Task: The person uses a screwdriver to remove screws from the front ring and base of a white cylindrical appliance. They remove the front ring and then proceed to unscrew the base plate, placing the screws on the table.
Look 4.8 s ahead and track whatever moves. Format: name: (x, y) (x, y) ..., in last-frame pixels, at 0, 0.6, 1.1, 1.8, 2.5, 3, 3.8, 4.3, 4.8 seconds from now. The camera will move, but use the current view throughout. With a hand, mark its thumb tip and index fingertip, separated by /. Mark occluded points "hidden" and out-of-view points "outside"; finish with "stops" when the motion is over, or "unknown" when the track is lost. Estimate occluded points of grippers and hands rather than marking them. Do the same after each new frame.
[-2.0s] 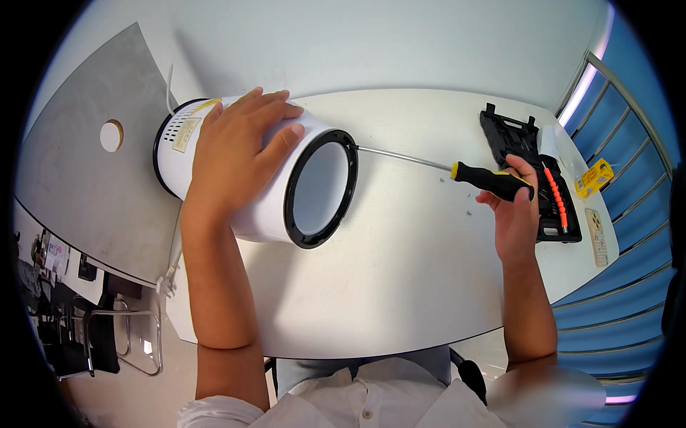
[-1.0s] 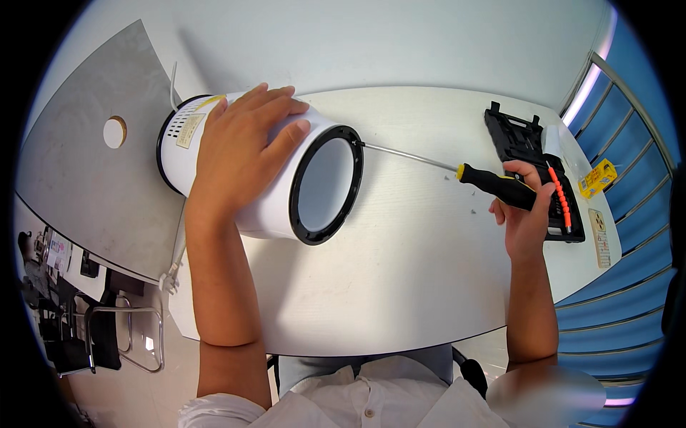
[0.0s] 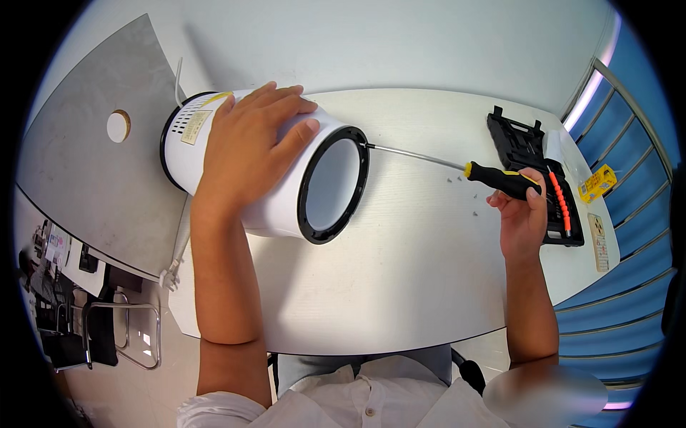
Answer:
black and yellow screwdriver: (468, 170) (496, 191) (525, 176) (501, 177) (460, 173) stops
small silver screw: (366, 146) hidden hidden (462, 196) stops
right hand: (530, 188)/(519, 170) (557, 187)/(543, 175) (577, 183)/(574, 177) (562, 185)/(553, 171) (524, 182)/(512, 169) (524, 184)/(510, 169) (521, 182)/(508, 170) (511, 190)/(508, 185) (510, 187)/(507, 178)

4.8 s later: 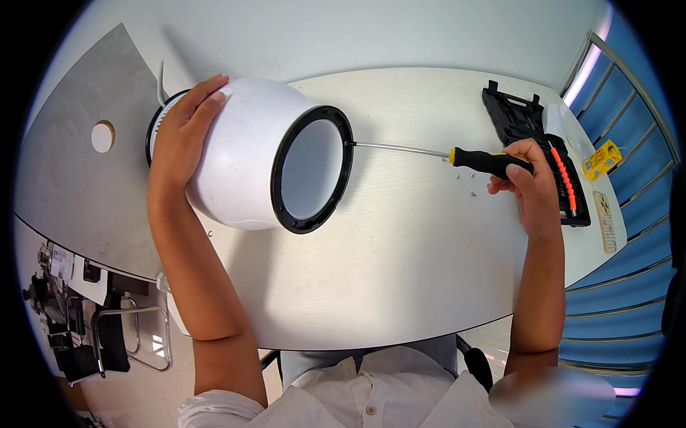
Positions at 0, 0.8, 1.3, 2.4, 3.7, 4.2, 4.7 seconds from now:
right hand: (509, 165)/(505, 154) (513, 151)/(496, 159) (501, 189)/(489, 164) (480, 186)/(490, 167) (478, 184)/(488, 160) (480, 184)/(491, 159) (476, 190)/(487, 167)

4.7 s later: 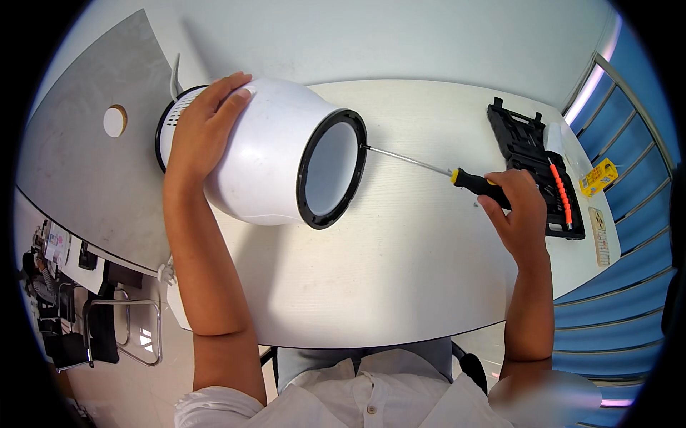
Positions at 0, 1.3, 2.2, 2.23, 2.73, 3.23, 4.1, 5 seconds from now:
black and yellow screwdriver: (454, 177) (454, 177) (453, 178) (454, 177) (454, 180) (453, 181) (498, 184) (508, 197)
small silver screw: hidden hidden (363, 146) (364, 147) (364, 146) (365, 146) (431, 151) (440, 175)
right hand: (480, 200)/(491, 179) (483, 200)/(490, 174) (477, 203)/(484, 181) (479, 201)/(485, 180) (474, 206)/(481, 181) (475, 204)/(481, 184) (520, 207)/(524, 193) (530, 215)/(533, 202)

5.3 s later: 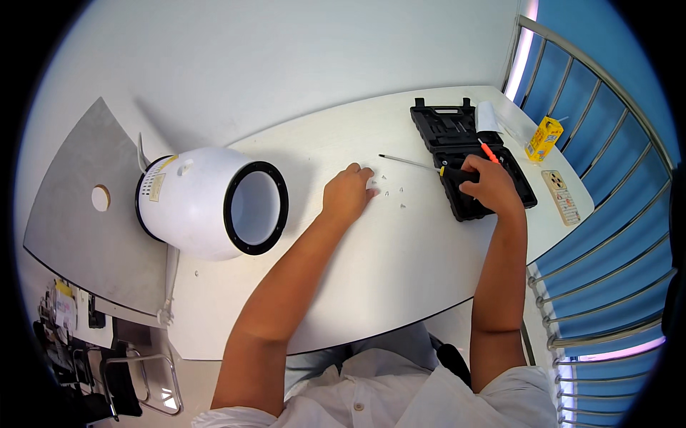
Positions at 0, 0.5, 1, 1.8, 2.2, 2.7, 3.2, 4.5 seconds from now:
white cylindrical appliance: (207, 203) (207, 203) (207, 203) (210, 201) (210, 202) (212, 202) (214, 203) (221, 191)
black and yellow screwdriver: (442, 171) (436, 163) (464, 154) (256, 244) (291, 232) (366, 150) (377, 146) (322, 190)
black plastic ring: (256, 208) (256, 208) (256, 208) (264, 202) (292, 190) (377, 139) (391, 137) (377, 142)
left hand: (371, 191)/(367, 186) (415, 426)/(416, 415) outside/(330, 421) (192, 224)/(173, 199) (187, 225)/(170, 201) (185, 226)/(170, 201) (186, 228)/(170, 202) (197, 223)/(181, 196)
right hand: (468, 186)/(469, 174) (457, 181)/(459, 169) (449, 147)/(452, 148) (263, 253)/(265, 237) (286, 247)/(291, 225) (385, 152)/(381, 152) (393, 152)/(390, 145) (299, 219)/(301, 200)

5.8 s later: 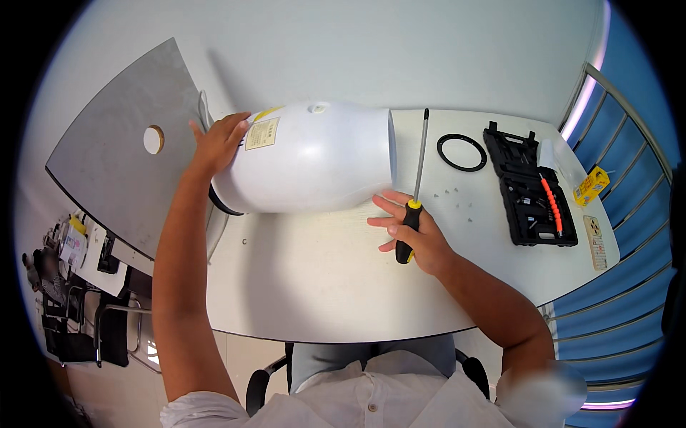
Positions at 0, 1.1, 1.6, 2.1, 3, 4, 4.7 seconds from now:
white cylindrical appliance: (305, 157) (323, 156) (328, 163) (329, 175) (307, 190) (299, 179) (285, 172)
black and yellow screwdriver: (414, 204) (432, 191) (419, 201) (428, 175) (446, 186) (409, 173) (445, 178)
left hand: (245, 121)/(244, 117) (189, 146)/(198, 143) (216, 152)/(254, 149) (242, 232)/(263, 200) (281, 163)/(292, 132) (314, 139)/(314, 122) (279, 134)/(282, 117)
right hand: (390, 226)/(384, 194) (408, 208)/(406, 173) (397, 222)/(390, 180) (406, 192)/(398, 164) (424, 199)/(419, 185) (399, 196)/(401, 168) (451, 207)/(446, 191)

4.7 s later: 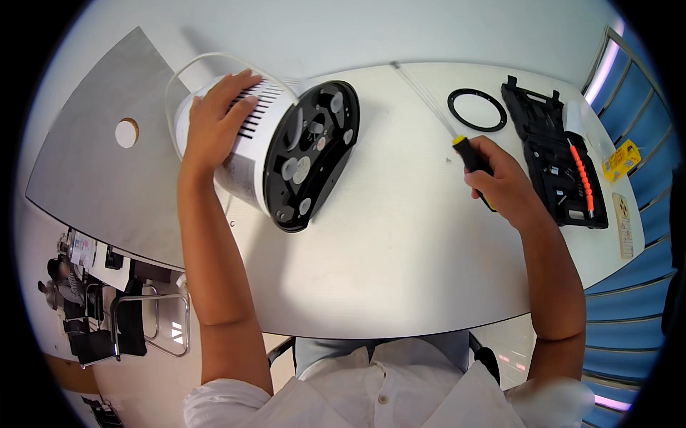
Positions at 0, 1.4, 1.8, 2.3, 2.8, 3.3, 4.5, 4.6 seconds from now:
white cylindrical appliance: (263, 144) (251, 150) (251, 151) (251, 149) (251, 147) (246, 149) (259, 153) (260, 154)
black and yellow screwdriver: (459, 140) hidden hidden hidden hidden (407, 211) (385, 237) (385, 237)

